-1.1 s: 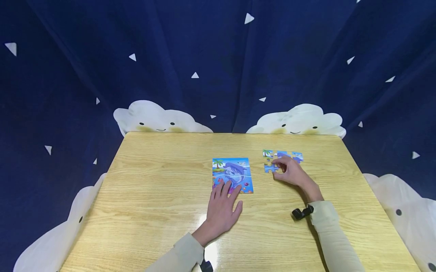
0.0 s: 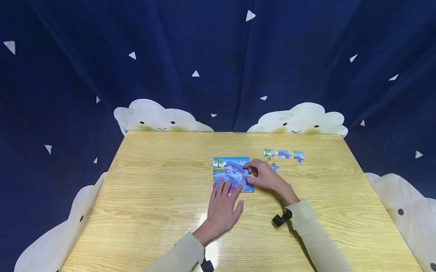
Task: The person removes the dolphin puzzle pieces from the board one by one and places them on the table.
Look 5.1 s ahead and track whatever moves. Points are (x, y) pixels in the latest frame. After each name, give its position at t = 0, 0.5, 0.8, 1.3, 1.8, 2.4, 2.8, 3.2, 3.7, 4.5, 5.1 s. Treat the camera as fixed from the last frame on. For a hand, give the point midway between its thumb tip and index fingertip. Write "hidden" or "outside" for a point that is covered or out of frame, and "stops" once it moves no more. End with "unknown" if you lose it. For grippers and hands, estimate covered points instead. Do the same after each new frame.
dolphin belly and splash puzzle piece: (232, 172) (233, 172) (232, 172) (232, 171) (232, 171) (232, 171) (235, 173) (237, 174) (247, 171) (266, 169) (280, 168)
right hand: (246, 174) (238, 174) (238, 175) (238, 175) (237, 174) (236, 174) (238, 174) (242, 175) (251, 173) (271, 170) (285, 169)

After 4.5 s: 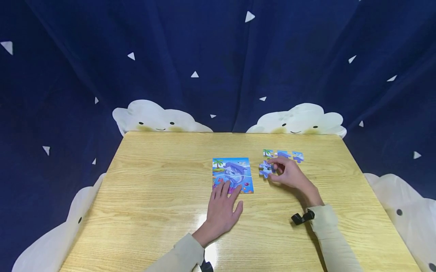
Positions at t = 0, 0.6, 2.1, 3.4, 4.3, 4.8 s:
dolphin belly and splash puzzle piece: (266, 169) (279, 169) (285, 169) stops
right hand: (270, 170) (284, 169) (290, 169) (249, 177) (247, 176) (246, 176)

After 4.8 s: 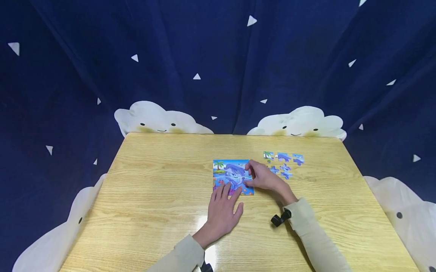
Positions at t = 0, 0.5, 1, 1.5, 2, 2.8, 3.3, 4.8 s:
dolphin tail and sea puzzle piece: (245, 175) (245, 175) (245, 176) (246, 177) (253, 176) (275, 172) (290, 172) (300, 172)
right hand: (246, 178) (245, 178) (246, 178) (249, 177) (257, 175) (280, 174) (295, 173) (306, 172)

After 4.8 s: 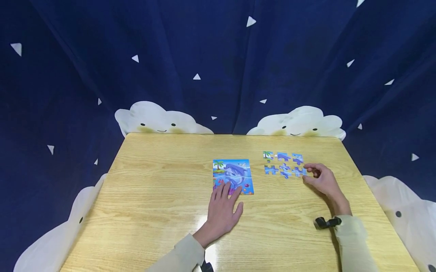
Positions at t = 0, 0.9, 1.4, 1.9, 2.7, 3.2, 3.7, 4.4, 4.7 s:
left hand: (243, 194) (240, 191) (226, 182) (223, 183) (223, 183) (219, 181) stops
right hand: (305, 172) (254, 178) (242, 184) (230, 185) (228, 188) stops

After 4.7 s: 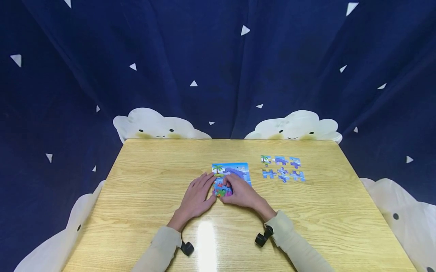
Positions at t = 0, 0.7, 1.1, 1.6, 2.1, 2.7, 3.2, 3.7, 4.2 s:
red fish and green coral corner puzzle piece: (221, 189) (223, 190) (225, 190) (229, 191) (240, 190) (252, 188) (265, 187) (271, 188) (270, 188)
right hand: (225, 193) (231, 193) (232, 194) (235, 193) (245, 192) (258, 190) (270, 190) (276, 191) (276, 191)

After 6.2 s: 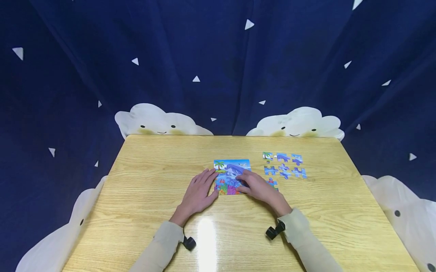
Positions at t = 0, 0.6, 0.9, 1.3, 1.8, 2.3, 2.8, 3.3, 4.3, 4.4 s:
pink coral puzzle piece: (233, 190) (233, 190) (233, 189) (232, 189) (232, 191) (233, 192) (236, 189) (244, 187) (263, 184) (266, 185)
right hand: (237, 184) (237, 183) (236, 188) (236, 190) (237, 193) (238, 193) (243, 190) (250, 189) (269, 186) (272, 185)

